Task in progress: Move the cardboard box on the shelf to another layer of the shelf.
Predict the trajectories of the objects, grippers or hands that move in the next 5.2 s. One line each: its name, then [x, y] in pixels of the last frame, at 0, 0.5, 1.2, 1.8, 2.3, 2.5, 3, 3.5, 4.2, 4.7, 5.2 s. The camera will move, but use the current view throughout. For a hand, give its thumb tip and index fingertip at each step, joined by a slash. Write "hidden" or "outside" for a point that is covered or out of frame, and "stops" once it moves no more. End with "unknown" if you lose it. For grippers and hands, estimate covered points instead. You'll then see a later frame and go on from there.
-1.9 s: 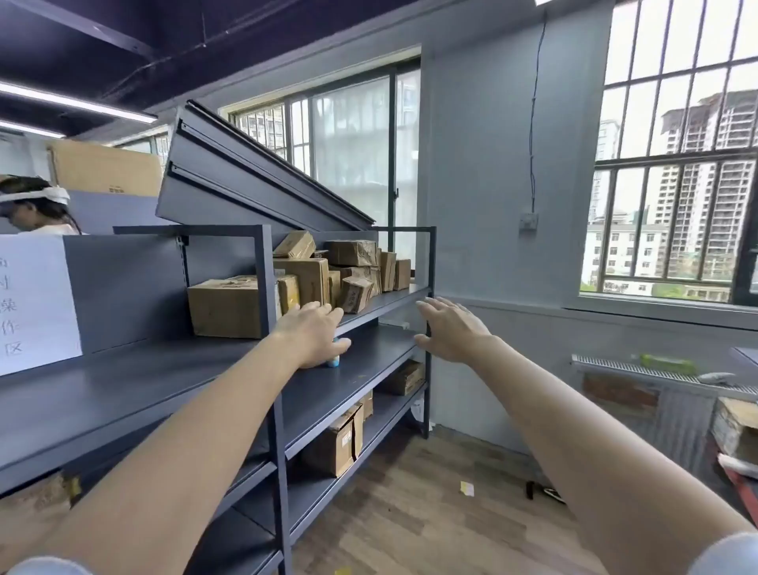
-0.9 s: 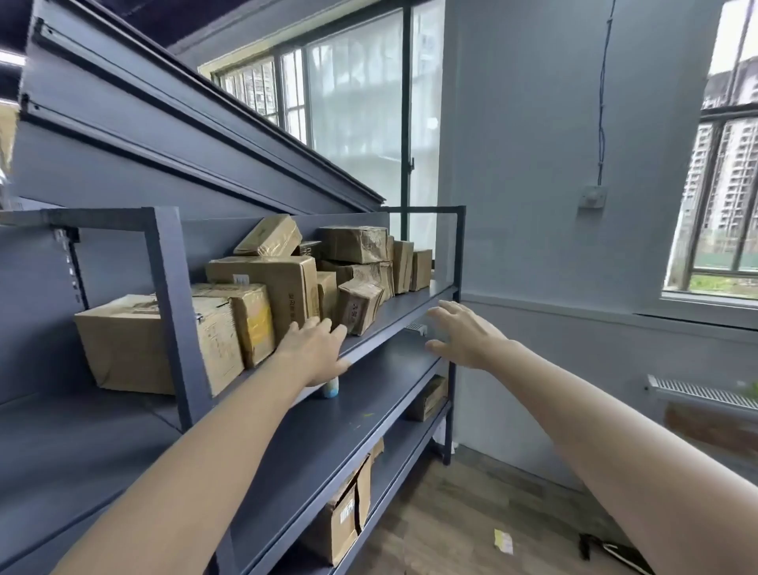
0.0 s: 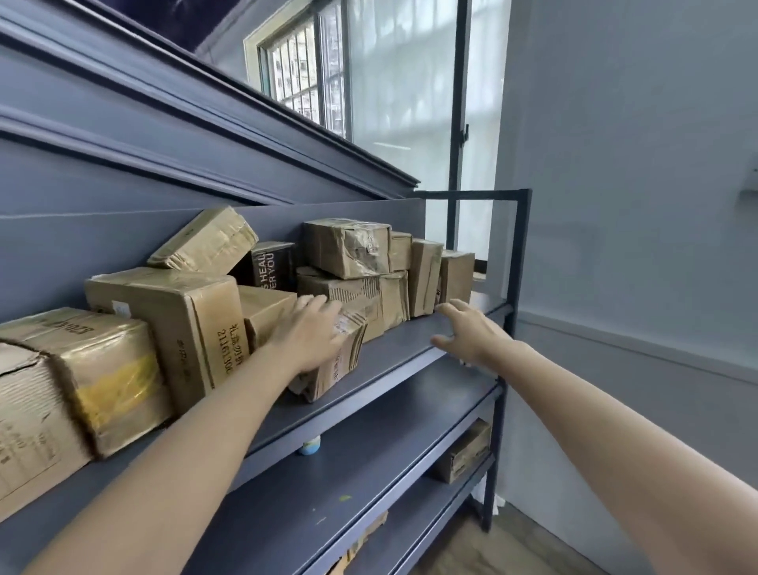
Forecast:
small box with red and white tape: [335, 353] [328, 344] [334, 344] [342, 356] [351, 345] [351, 345] [351, 345] [351, 345] [351, 345] [351, 345] [355, 366]
long box with green and blue print: [347, 247] [347, 247] [347, 247] [347, 247] [347, 247] [347, 247] [354, 246] [365, 267] [333, 318] [339, 312] [336, 312]
left hand: [346, 326]/[340, 298] [324, 347]/[310, 316] [314, 318]/[277, 307] [303, 336]/[300, 349] [324, 332]/[286, 308] [333, 314]/[309, 288] [351, 275]/[334, 245] [416, 311]/[416, 275] [375, 357]/[375, 316] [329, 342]/[255, 350] [340, 374]/[320, 360]
right hand: [429, 336]/[437, 306] [366, 334]/[373, 306] [331, 329]/[346, 321] [346, 333]/[343, 318] [362, 301]/[374, 289] [383, 259]/[401, 253] [382, 246]/[377, 252] [411, 254]/[398, 256] [385, 288]/[370, 298] [396, 310]/[383, 300] [358, 370]/[355, 351]

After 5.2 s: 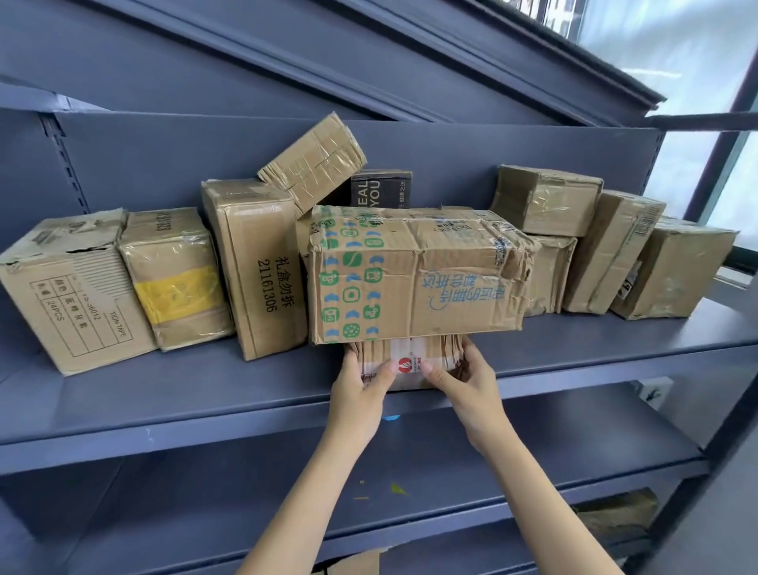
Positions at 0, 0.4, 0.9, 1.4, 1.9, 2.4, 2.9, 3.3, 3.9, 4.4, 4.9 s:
small box with red and white tape: [410, 360] [389, 355] [226, 422] outside hidden outside outside outside outside stops
long box with green and blue print: [417, 275] [404, 250] [240, 252] outside outside outside outside stops
left hand: [394, 361]/[378, 334] [375, 356]/[359, 346] [207, 453]/[169, 426] unknown
right hand: [421, 367]/[431, 338] [412, 370]/[415, 338] [267, 427]/[274, 392] outside unknown

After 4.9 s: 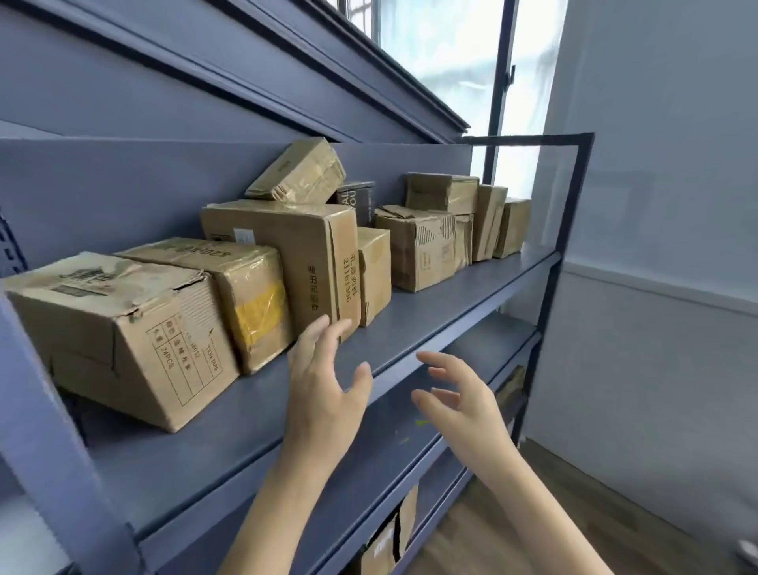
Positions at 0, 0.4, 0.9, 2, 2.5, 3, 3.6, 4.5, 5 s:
tall box printed 21161306: [298, 263] [298, 263] [298, 263] [323, 271] [382, 286] [474, 314] outside hidden hidden
plain brown box: [373, 273] [373, 273] [373, 273] [394, 274] [446, 288] [511, 311] [493, 502] hidden hidden
left hand: [361, 358]/[354, 313] [313, 321]/[306, 291] [325, 316]/[305, 294] [340, 334]/[301, 291] [410, 354]/[353, 311] [502, 405]/[442, 354] unknown
right hand: [412, 387]/[411, 352] [357, 318]/[357, 292] [381, 289]/[390, 267] [407, 307]/[411, 286] [466, 323]/[460, 300] [536, 355]/[535, 326] [542, 570]/[502, 493] unknown

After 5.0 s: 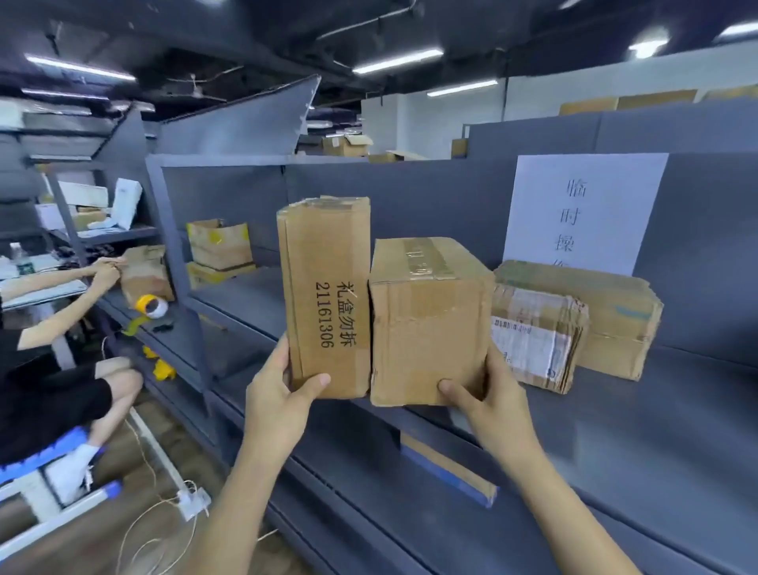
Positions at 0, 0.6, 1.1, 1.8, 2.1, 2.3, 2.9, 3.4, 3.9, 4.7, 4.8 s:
tall box printed 21161306: [328, 296] [371, 265] [375, 249] stops
plain brown box: [429, 324] [428, 292] stops
left hand: [324, 378]/[313, 326] [360, 309]/[341, 266] [364, 316]/[358, 282] outside unknown
right hand: [442, 383]/[460, 334] [424, 338]/[446, 285] [435, 340]/[465, 292] unknown

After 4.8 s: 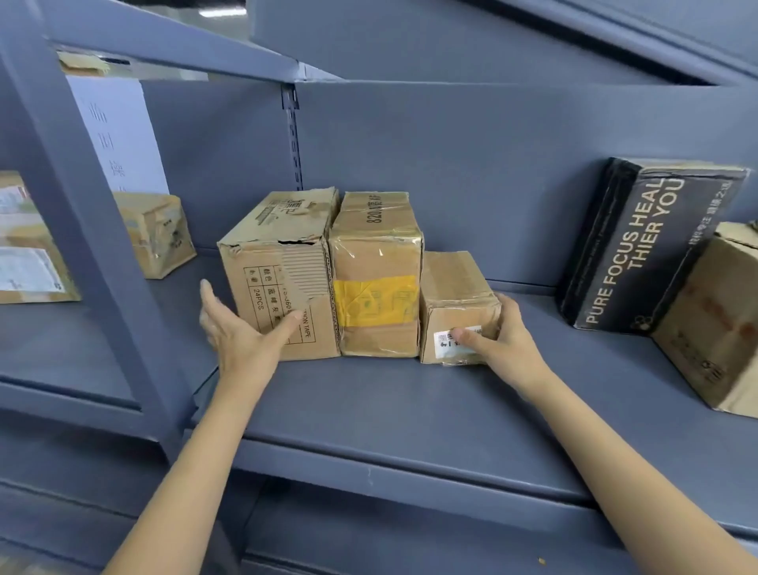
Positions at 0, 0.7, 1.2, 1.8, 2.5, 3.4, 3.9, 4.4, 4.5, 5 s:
small flat box with white label: [458, 307] [474, 308] [521, 328] [611, 424] outside hidden outside outside outside outside
box with yellow tape: [377, 275] [398, 276] [451, 273] [490, 358] outside hidden outside outside outside outside
torn box with printed table: [282, 275] [306, 274] [356, 256] [314, 315] [161, 514] hidden outside outside outside outside
left hand: [300, 311]/[213, 277] [314, 336]/[276, 294] [343, 326]/[313, 276] [311, 444]/[252, 359] outside unknown
right hand: [451, 331]/[477, 297] [460, 335]/[486, 305] [505, 354]/[537, 323] [573, 455]/[611, 397] outside/[625, 558] outside outside outside outside outside

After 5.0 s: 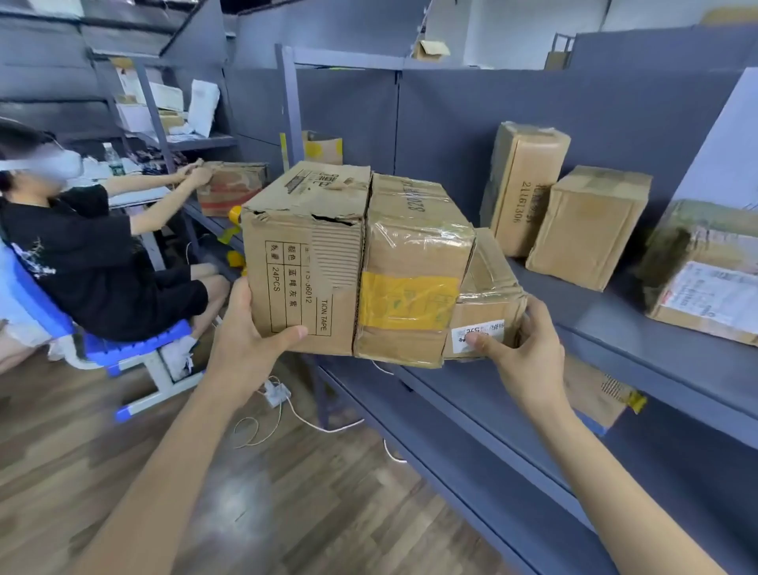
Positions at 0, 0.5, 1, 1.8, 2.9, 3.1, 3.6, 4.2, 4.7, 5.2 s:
small flat box with white label: [486, 300] [465, 214] [455, 215] [436, 200] hidden hidden hidden hidden hidden hidden
box with yellow tape: [411, 273] [416, 190] [412, 186] [396, 175] hidden hidden hidden hidden hidden hidden
torn box with printed table: [306, 260] [348, 175] [364, 169] [358, 162] hidden hidden hidden hidden hidden hidden
left hand: [303, 330]/[278, 282] [342, 223]/[328, 187] [357, 214]/[352, 185] [362, 222]/[365, 191] [710, 450]/outside outside unknown
right hand: [468, 336]/[499, 299] [453, 241]/[474, 227] [446, 241]/[469, 216] [433, 241]/[469, 224] outside outside unknown

